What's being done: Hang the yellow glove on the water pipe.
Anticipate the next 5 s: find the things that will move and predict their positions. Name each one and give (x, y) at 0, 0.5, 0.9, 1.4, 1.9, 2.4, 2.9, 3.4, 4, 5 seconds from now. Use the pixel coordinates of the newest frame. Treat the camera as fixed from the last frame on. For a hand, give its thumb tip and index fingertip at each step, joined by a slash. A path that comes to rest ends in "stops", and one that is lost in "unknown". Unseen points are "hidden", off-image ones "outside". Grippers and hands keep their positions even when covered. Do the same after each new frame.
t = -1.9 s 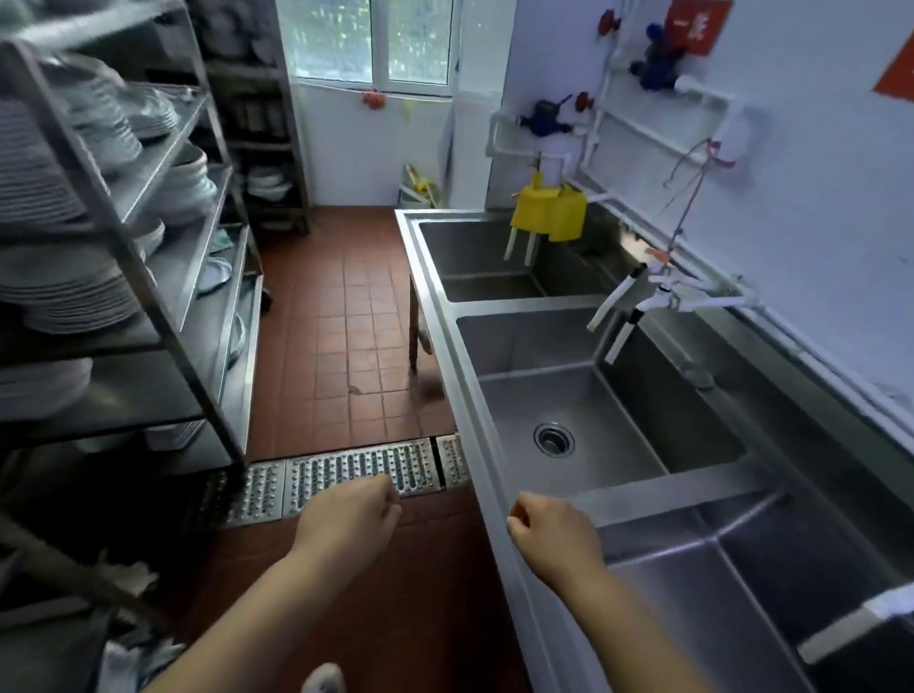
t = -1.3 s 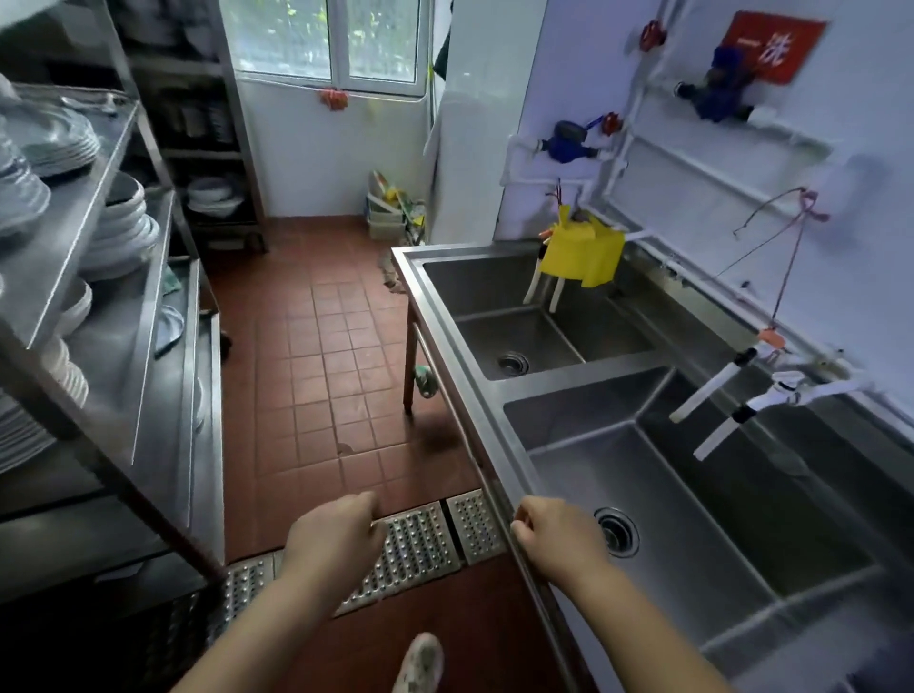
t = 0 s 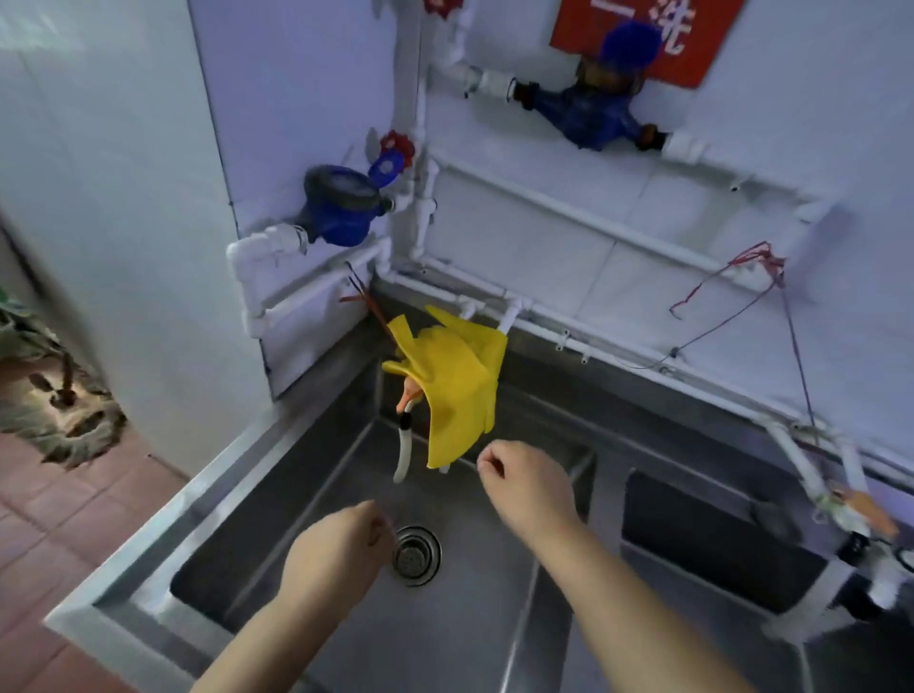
yellow rubber glove: (457, 386) (455, 384) (482, 350) (559, 448) (578, 507) outside outside hidden hidden hidden
yellow rubber glove: hidden (322, 247) (322, 247) (437, 272) (501, 284) outside hidden hidden hidden hidden
left hand: (382, 523)/(375, 531) (325, 466)/(324, 466) (361, 405)/(367, 390) (453, 355)/(462, 336) (485, 320)/(491, 324) (717, 603)/(736, 603) outside unknown
right hand: (486, 456)/(483, 469) (458, 343)/(468, 352) (505, 296)/(504, 298) (583, 388)/(585, 388) (606, 465)/(607, 469) outside unknown

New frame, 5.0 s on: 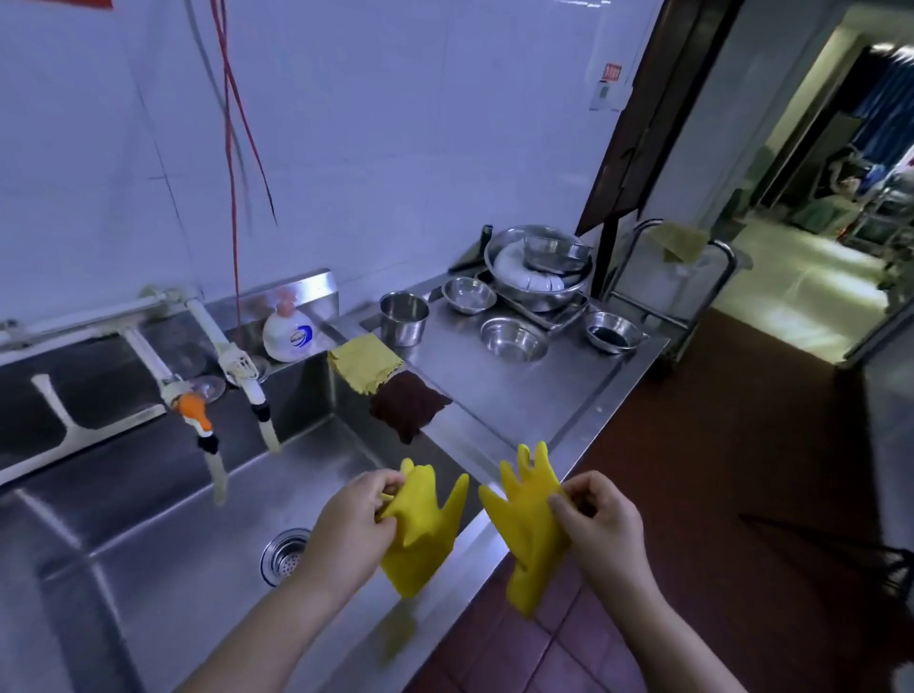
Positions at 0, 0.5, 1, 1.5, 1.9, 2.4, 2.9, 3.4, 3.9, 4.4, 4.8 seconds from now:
yellow rubber glove: (528, 526) (456, 393) (412, 335) (394, 379) (368, 383) (348, 440) (337, 458) (292, 447) (305, 368) (272, 286) (281, 306)
yellow rubber glove: (421, 529) (382, 440) (416, 432) (363, 409) (284, 451) (302, 471) (181, 510) (146, 544) (287, 373) (273, 274) (282, 296)
left hand: (382, 522)/(410, 482) (366, 432)/(371, 412) (376, 401)/(375, 403) (352, 370)/(339, 370) (340, 385)/(348, 368) (339, 409)/(350, 416) (288, 444)/(281, 435) (260, 449)/(238, 400) (244, 404)/(236, 400) (191, 232)/(196, 232) (234, 275)/(248, 273)
right hand: (551, 501)/(559, 507) (460, 370)/(467, 370) (401, 310)/(411, 307) (402, 354)/(411, 351) (366, 359)/(353, 297) (360, 427)/(279, 381) (313, 440)/(296, 422) (298, 426)/(290, 419) (319, 310)/(319, 311) (308, 274)/(309, 271) (312, 300)/(312, 296)

